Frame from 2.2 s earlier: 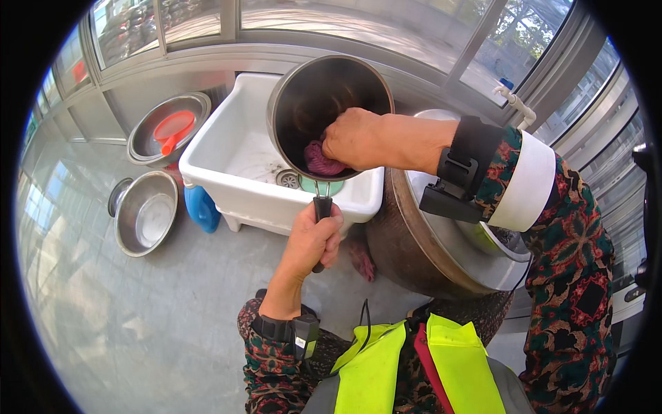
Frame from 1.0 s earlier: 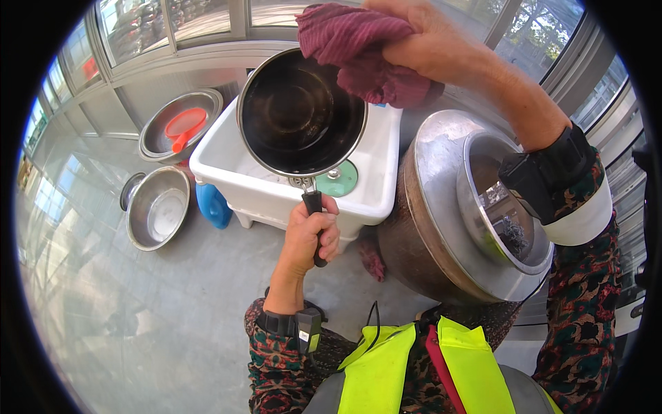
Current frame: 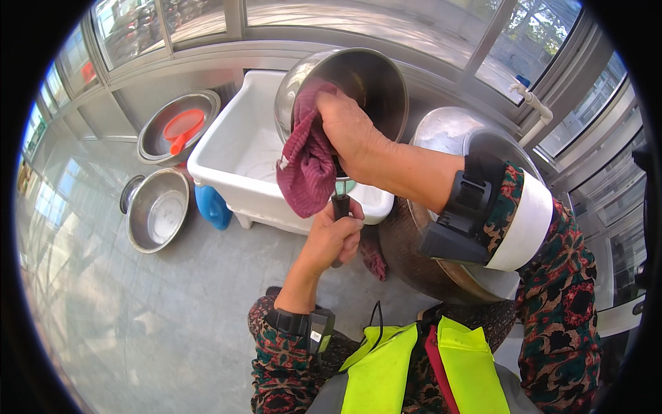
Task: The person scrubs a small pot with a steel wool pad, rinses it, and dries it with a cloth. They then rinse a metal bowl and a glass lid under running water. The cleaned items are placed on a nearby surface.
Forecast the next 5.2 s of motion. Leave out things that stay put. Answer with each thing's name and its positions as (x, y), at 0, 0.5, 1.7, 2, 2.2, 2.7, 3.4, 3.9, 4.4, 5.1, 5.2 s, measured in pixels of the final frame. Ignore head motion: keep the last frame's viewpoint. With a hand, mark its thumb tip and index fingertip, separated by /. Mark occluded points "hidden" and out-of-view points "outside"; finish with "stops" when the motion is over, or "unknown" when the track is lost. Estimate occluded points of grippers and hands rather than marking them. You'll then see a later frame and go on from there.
small steel saucepan with black handle: (343, 109) (321, 115) (275, 116) (312, 113) (302, 112) (334, 111) (500, 64) (517, 109) (509, 121) stops
maroon dish cloth: (307, 153) (358, 151) (300, 101) (261, 105) (290, 172) (581, 121) (576, 236) (578, 245) (573, 242) (586, 222) (586, 222)
left hand: (357, 221)/(357, 218) (341, 215)/(339, 215) (338, 203)/(334, 202) (350, 213)/(348, 209) (343, 215)/(342, 211) (346, 207)/(348, 205) (429, 61)/(406, 57) (473, 95)/(468, 95) (486, 92)/(479, 81) (380, 166)/(382, 167) (412, 162)/(409, 159)
right hand: (312, 100)/(296, 105) (360, 153)/(351, 143) (320, 80)/(313, 73) (264, 87)/(265, 72) (297, 178)/(270, 152) (577, 125)/(570, 95) (562, 237)/(568, 220) (561, 248)/(569, 233) (561, 248)/(570, 232) (578, 220)/(577, 196) (556, 251)/(547, 224)

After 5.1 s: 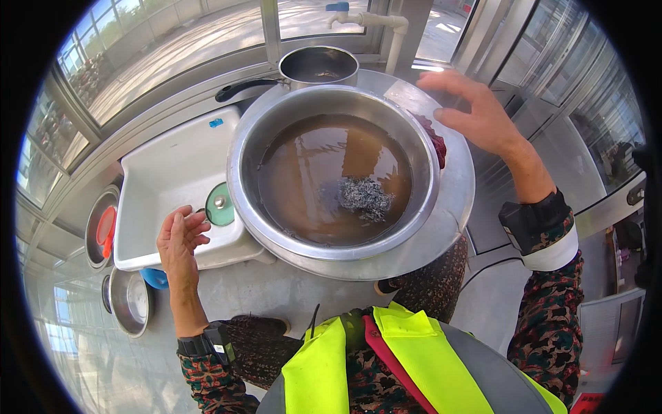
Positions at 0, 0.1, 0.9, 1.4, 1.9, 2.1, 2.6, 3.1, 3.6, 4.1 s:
large steel bowl: (333, 172) (333, 172) (338, 176) (329, 173) (326, 168) (324, 170) (321, 179) (238, 197) (135, 209) (143, 207)
steel wool pad: (363, 198) (363, 198) (362, 109) (268, 211) (392, 138) (353, 94) (380, 162) (248, 278) (368, 141) (363, 174)
left hand: (178, 212)/(190, 205) (185, 200)/(197, 191) (267, 215)/(249, 167) (211, 185)/(251, 167) (280, 201)/(287, 211) (276, 217)/(283, 216) (263, 230)/(267, 222) (184, 276)/(189, 274) (116, 261)/(127, 254) (139, 245)/(142, 241)
right hand: (438, 125)/(420, 98) (399, 187)/(368, 161) (370, 94)/(375, 98) (276, 202)/(259, 201) (419, 135)/(408, 138) (371, 95)/(357, 94) (400, 145)/(380, 146) (294, 238)/(267, 253) (400, 136)/(382, 124) (312, 133)/(297, 127)

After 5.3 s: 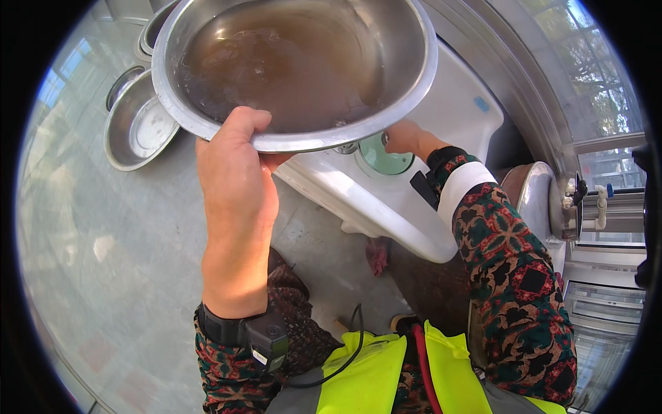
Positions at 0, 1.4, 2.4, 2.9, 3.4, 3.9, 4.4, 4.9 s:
small steel saucepan with black handle: (564, 205) (564, 205) (564, 205) (564, 205) (564, 205) (564, 205) (548, 170) (557, 200)
large steel bowl: (293, 62) (392, 67) (435, 80) (412, 49) (377, 77) (373, 89) (363, 80) (368, 80)
green glass lid: (386, 147) (434, 112) (447, 119) (457, 103) (399, 88) (410, 126) (544, 211) (544, 211)
left hand: (253, 112)/(263, 114) (339, 127)/(301, 72) (335, 133)/(319, 85) (325, 121)/(287, 79) (347, 145)/(315, 117) (339, 151)/(322, 122) (318, 130)/(322, 126) (319, 124)/(324, 120)
right hand: (390, 144)/(389, 134) (438, 110)/(446, 115) (449, 120)/(453, 109) (448, 109)/(455, 89) (386, 88)/(383, 69) (390, 110)/(383, 76) (519, 146)/(524, 128) (565, 193)/(567, 186)

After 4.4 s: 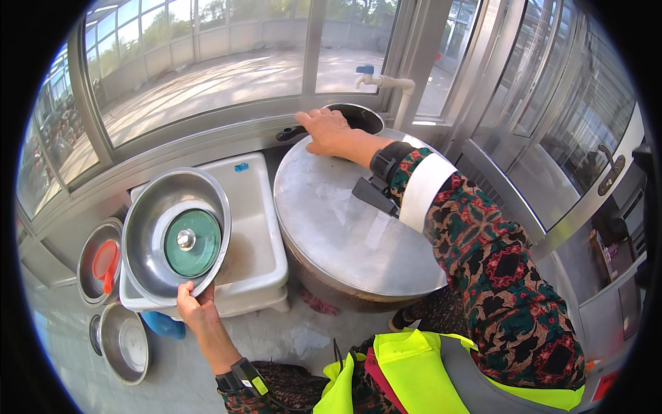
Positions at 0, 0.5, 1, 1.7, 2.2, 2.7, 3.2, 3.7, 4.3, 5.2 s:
small steel saucepan with black handle: (355, 120) (394, 125) (438, 140) (428, 157) (419, 163) hidden hidden hidden hidden hidden
large steel bowl: (177, 235) (181, 231) (210, 187) (350, 150) (357, 135) (367, 145) stops
green glass lid: (191, 242) (191, 242) (191, 242) (191, 242) (191, 242) (191, 242) (191, 242) (191, 242) (364, 164) (354, 129)
blue tap handle: (364, 69) (364, 69) (364, 69) (364, 69) (370, 72) hidden hidden hidden (381, 72) (381, 72)
left hand: (187, 282)/(189, 276) (186, 277)/(189, 271) (179, 259)/(182, 249) (302, 167)/(306, 172) (315, 143)/(313, 157) (201, 268)/(197, 264) (213, 265)/(206, 260) (218, 266)/(212, 262) (218, 266)/(213, 262) (223, 266)/(217, 261)
right hand: (316, 140)/(305, 124) (386, 112)/(383, 105) (442, 163)/(445, 157) (459, 149)/(445, 135) (355, 78)/(369, 83) (359, 67)/(372, 71) (365, 70)/(374, 75) (361, 76)/(376, 75) (368, 166)/(365, 156) (359, 135)/(361, 122)

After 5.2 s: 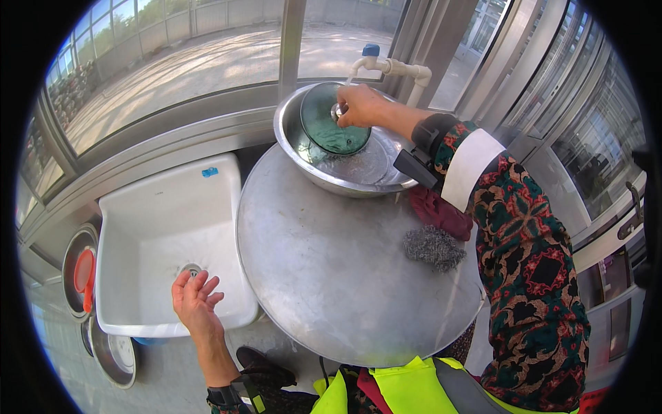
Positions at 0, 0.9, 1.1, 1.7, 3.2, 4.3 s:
green glass lid: (335, 118) (352, 126) (357, 119) (352, 111) (325, 123) (363, 90)
left hand: (193, 277)/(188, 270) (195, 275)/(194, 268) (199, 274)/(198, 266) stops
right hand: (342, 123)/(344, 107) (363, 125)/(368, 125) (378, 116)/(378, 113) (365, 105)/(364, 98) (353, 125)/(345, 111) (364, 99)/(364, 97)

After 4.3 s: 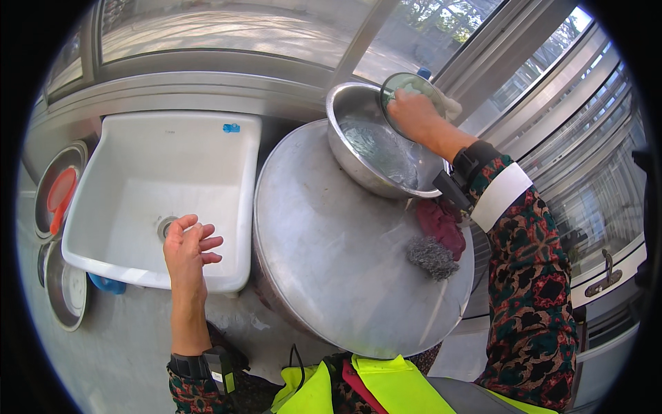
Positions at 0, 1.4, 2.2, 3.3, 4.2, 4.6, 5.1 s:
green glass lid: (412, 103) (382, 90) (382, 109) (376, 137) (365, 133) (376, 131) (376, 103)
left hand: (196, 224)/(197, 217) (199, 219)/(199, 214) (203, 220)/(204, 214) (203, 215)/(204, 212) (210, 216)/(209, 212) (214, 209)/(215, 204) (207, 196)/(197, 180)
right hand: (400, 113)/(400, 112) (385, 90)/(389, 99) (394, 113)/(383, 118) (406, 141)/(404, 144) (395, 128)/(394, 130) (402, 115)/(398, 109) (406, 94)/(403, 87)

